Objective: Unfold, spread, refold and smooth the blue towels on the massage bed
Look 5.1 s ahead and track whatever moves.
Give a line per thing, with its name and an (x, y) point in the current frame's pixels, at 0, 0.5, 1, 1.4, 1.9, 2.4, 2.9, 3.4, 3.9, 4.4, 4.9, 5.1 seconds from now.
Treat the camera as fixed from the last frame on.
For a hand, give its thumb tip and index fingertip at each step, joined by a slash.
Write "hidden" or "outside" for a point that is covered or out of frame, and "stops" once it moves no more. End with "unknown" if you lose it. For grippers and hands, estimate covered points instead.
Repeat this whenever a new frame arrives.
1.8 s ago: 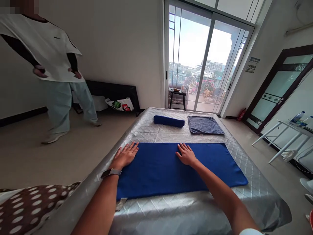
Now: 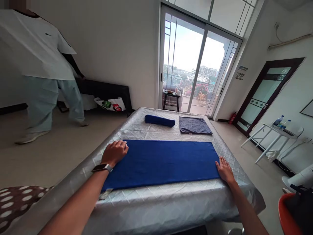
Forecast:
blue towel with white tag: (167, 162) (167, 162) (164, 162) (164, 162) (153, 160) (137, 167) (137, 167) (146, 159) (171, 145) (200, 144) (172, 159) (172, 159)
left hand: (126, 145)/(125, 143) (211, 176)/(210, 173) (229, 179)/(229, 178) (226, 176)/(227, 175) (173, 173)/(178, 174) (89, 180)/(89, 177) (89, 185)/(89, 189) (102, 166)/(99, 166) (142, 143)/(137, 141) (184, 145)/(179, 136) (139, 172)/(139, 172) (136, 178)/(140, 172)
right hand: (215, 161)/(219, 156) (218, 159)/(217, 157) (209, 142)/(209, 143) (210, 142)/(209, 142) (179, 134)/(176, 133) (122, 136)/(121, 135) (121, 137)/(121, 136) (163, 125)/(163, 124) (201, 115)/(200, 114) (205, 103)/(204, 102) (182, 157)/(184, 156) (197, 184)/(194, 180)

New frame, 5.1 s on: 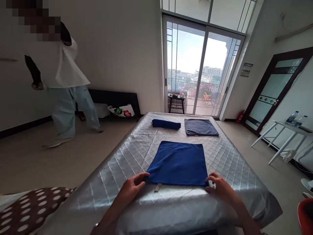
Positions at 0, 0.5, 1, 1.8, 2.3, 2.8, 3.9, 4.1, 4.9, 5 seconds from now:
blue towel with white tag: (179, 162) (181, 160) (180, 168) (179, 156) (179, 162) (178, 166) stops
left hand: (146, 181)/(150, 175) (149, 171)/(149, 171) (140, 144)/(139, 141) (152, 171)/(151, 170) (147, 184)/(148, 185) (141, 192)/(145, 192) (161, 178)/(155, 167) (161, 178)/(155, 168) (182, 156)/(179, 150) (173, 155)/(168, 149)
right hand: (206, 187)/(203, 183) (214, 170)/(210, 169) (222, 148)/(220, 145) (207, 166)/(205, 166) (211, 178)/(206, 178) (210, 183)/(206, 184) (196, 167)/(197, 159) (194, 156)/(196, 150) stops

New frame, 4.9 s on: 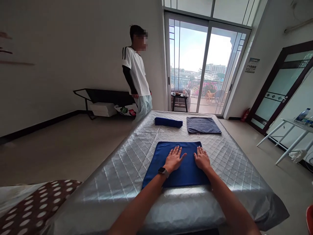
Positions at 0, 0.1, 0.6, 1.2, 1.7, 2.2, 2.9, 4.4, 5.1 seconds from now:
left hand: (183, 154)/(180, 148) (174, 153)/(169, 147) (164, 154)/(158, 148) (193, 150)/(194, 143) (162, 146)/(160, 142) (185, 147)/(183, 142) (163, 150)/(158, 145) (163, 164)/(160, 156) (159, 169)/(155, 158)
right hand: (194, 153)/(197, 147) (194, 153)/(197, 147) (193, 146)/(196, 142) stops

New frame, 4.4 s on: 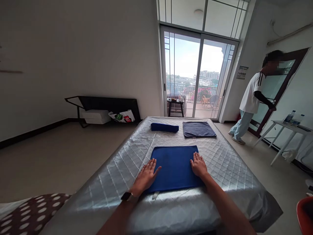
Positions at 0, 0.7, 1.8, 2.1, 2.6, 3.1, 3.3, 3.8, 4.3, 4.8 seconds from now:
left hand: (160, 169)/(157, 160) (156, 173)/(152, 163) unknown

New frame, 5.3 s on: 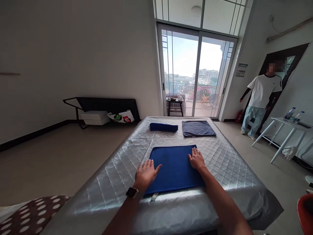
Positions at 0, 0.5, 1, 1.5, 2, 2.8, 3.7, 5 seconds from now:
left hand: (162, 166)/(155, 161) (180, 157)/(177, 152) (161, 158)/(155, 153) (184, 154)/(182, 149) (165, 151)/(162, 147) (161, 153)/(157, 148) (160, 154)/(157, 148) (151, 195)/(151, 188)
right hand: (189, 154)/(193, 148) (190, 154)/(193, 148) (189, 151)/(192, 146) (190, 151)/(193, 146) (189, 151)/(192, 146) (184, 138)/(186, 133) (180, 145)/(184, 140) (204, 173)/(201, 173)

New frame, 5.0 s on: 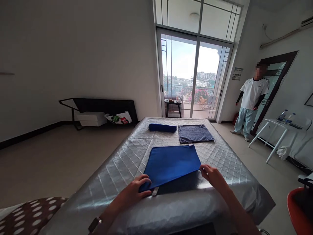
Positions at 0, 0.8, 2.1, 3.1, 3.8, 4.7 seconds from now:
blue towel with white tag: (172, 164) (186, 170) (194, 131) (192, 127) stops
rolled blue towel: (162, 128) (162, 128) (162, 128) (162, 128) (162, 128) (175, 155)
left hand: (151, 191)/(151, 184) (153, 175)/(155, 171) (181, 140)/(182, 140) (151, 154)/(152, 150) (151, 155)/(152, 150) (156, 156)/(159, 146)
right hand: (202, 169)/(198, 169) (223, 157)/(217, 154) (212, 138)/(209, 137) (185, 137)/(187, 133) (176, 134)/(176, 129) (192, 154)/(186, 151)

